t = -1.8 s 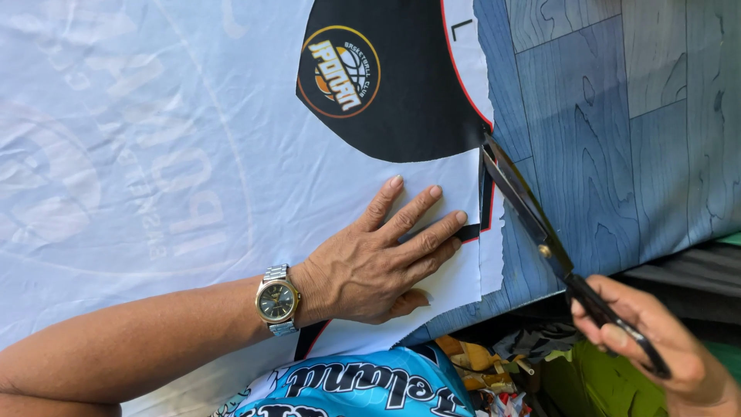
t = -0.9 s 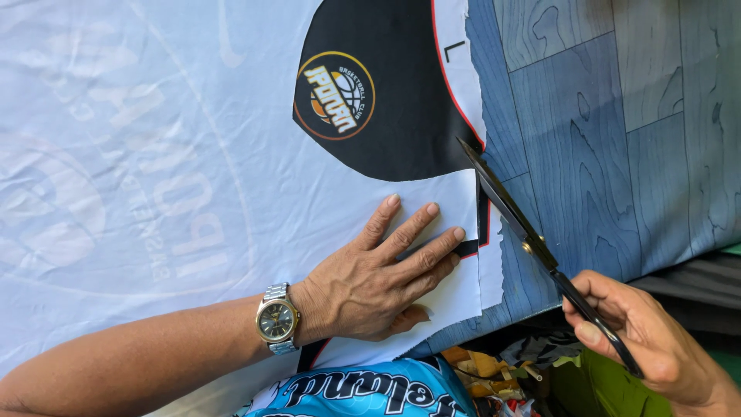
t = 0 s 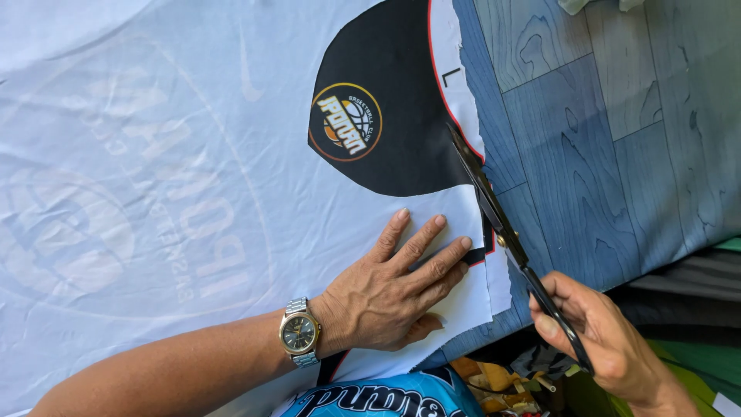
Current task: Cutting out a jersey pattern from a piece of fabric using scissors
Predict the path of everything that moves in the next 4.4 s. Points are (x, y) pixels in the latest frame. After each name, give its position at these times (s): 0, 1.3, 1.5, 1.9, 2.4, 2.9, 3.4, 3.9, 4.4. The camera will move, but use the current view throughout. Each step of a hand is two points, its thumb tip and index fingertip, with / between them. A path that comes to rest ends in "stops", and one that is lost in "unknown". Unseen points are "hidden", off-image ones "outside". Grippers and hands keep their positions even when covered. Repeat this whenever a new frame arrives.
black tailor's scissors: (507, 240) (477, 194) (469, 188) (458, 177) (443, 160) (423, 155) (411, 142) (409, 137) (409, 132)
left hand: (435, 325)/(464, 265) (401, 191)/(410, 170) (353, 32)/outside (363, 57)/(365, 4) (366, 64)/(366, 2) (363, 60)/outside (362, 61)/(373, 4) stops
right hand: (539, 321)/(536, 320) (494, 276)/(499, 282) (483, 266)/(493, 282) (467, 255)/(476, 273) (449, 237)/(451, 258) (431, 227)/(417, 245) (424, 208)/(399, 230) (415, 203)/(396, 225) (429, 193)/(394, 221)

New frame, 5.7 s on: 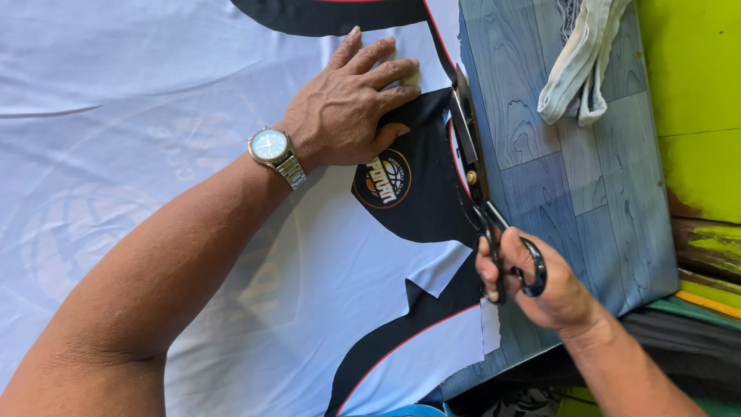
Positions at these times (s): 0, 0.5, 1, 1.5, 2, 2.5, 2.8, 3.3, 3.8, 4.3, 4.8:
black tailor's scissors: (476, 180) (488, 173) (455, 178) (444, 173) (461, 173) (456, 173) (464, 173) (494, 184) (489, 164) (486, 150) (477, 145)
right hand: (509, 231)/(480, 255) (510, 229)/(501, 245) (470, 232)/(444, 254) (452, 223)/(431, 247) (483, 219)/(454, 246) (469, 224)/(452, 251) (471, 228)/(470, 255) (529, 238)/(512, 256) (515, 220)/(516, 239) (511, 200)/(512, 226) (494, 196)/(507, 220)

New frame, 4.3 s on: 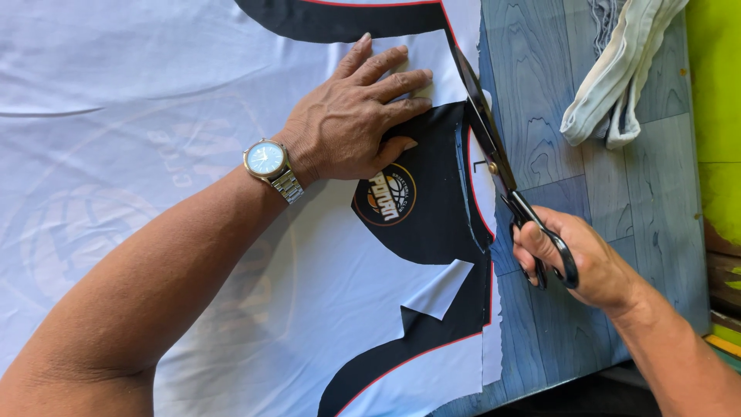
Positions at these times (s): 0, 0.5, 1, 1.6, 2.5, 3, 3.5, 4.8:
black tailor's scissors: (500, 169) (491, 162) (483, 141) (484, 128) (575, 321) (617, 325) (631, 304) hidden
left hand: (409, 146)/(428, 107) (409, 147)/(429, 106) (409, 147)/(428, 107) (410, 147)/(429, 110) (436, 182)/(452, 149) (440, 390)/(429, 338) (461, 338)/(457, 327) (470, 407)/(477, 396)
right hand: (524, 226)/(524, 252) (506, 219)/(518, 245) (497, 192)/(509, 224) (494, 183)/(512, 208) (604, 406)/(594, 399) outside/(675, 402) (697, 398)/(687, 378) unknown

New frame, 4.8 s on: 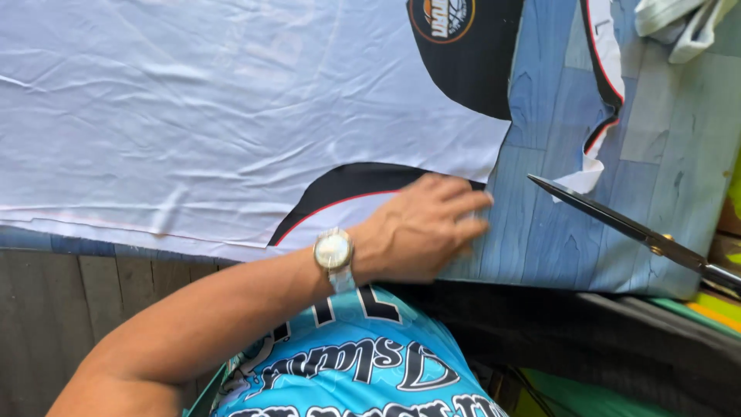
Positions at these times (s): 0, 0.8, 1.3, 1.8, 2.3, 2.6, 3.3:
black tailor's scissors: hidden (593, 218) (586, 209) (567, 214) (553, 205) (541, 205) (521, 185)
left hand: (467, 242)/(480, 228) (435, 250)/(450, 236) (429, 250)/(446, 233) (432, 247)/(442, 239) (431, 254)/(438, 247) (430, 248)/(436, 246) (430, 247)/(434, 244)

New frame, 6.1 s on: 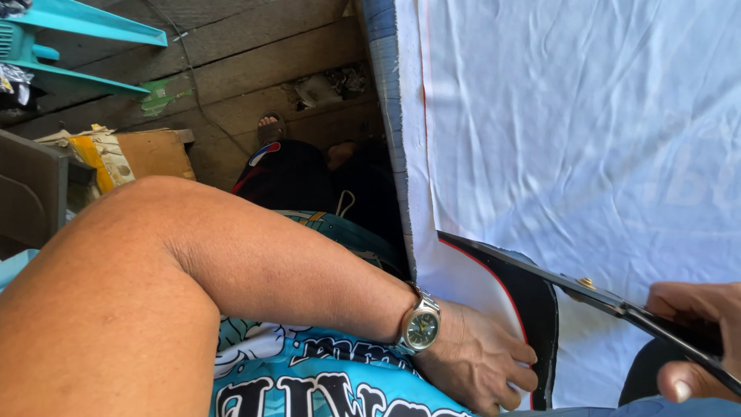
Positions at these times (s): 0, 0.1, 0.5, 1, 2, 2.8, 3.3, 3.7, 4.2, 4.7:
black tailor's scissors: hidden (582, 290) (565, 292) (517, 382) (461, 370) (448, 340) (451, 349) (445, 371) stops
curved white and black fabric offcut: (486, 284) (486, 284) (486, 284) (469, 331) (449, 326) (446, 312) (441, 311) (456, 323) (458, 330) (464, 330)
left hand: (500, 395)/(484, 392) (501, 395)/(483, 392) (498, 399)/(482, 391) (478, 257)/(467, 253) (421, 204)/(410, 216) (424, 210)/(422, 212) (434, 185)/(426, 194) (440, 187)/(408, 200) (437, 205)/(419, 202) (442, 194)/(424, 198)

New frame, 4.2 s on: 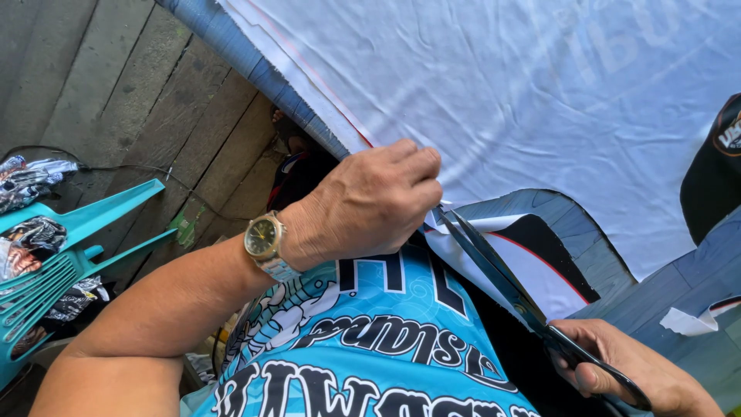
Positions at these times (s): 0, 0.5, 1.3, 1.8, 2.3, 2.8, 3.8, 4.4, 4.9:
black tailor's scissors: (524, 307) (525, 306) (510, 273) (503, 260) (497, 248) (479, 225) (436, 181) (412, 152) (380, 121)
curved white and black fabric offcut: (515, 266) (519, 265) (489, 259) (481, 253) (462, 251) (451, 254) (437, 248) (448, 251) (450, 246)
left hand: (429, 194)/(414, 201) (426, 186)/(415, 198) (411, 217)/(420, 206) (405, 218)/(409, 210) (391, 216)/(388, 223) (387, 217)/(390, 218) (385, 216)/(378, 224) (404, 220)/(392, 226) (407, 231)/(385, 236)
right hand: (577, 363)/(572, 374) (583, 369)/(578, 372) (534, 336)/(568, 329) (540, 323)/(559, 325) (528, 306)/(546, 309) (512, 286)/(525, 291) (465, 235)/(488, 253) (442, 208)/(469, 230) (404, 169)/(444, 200)

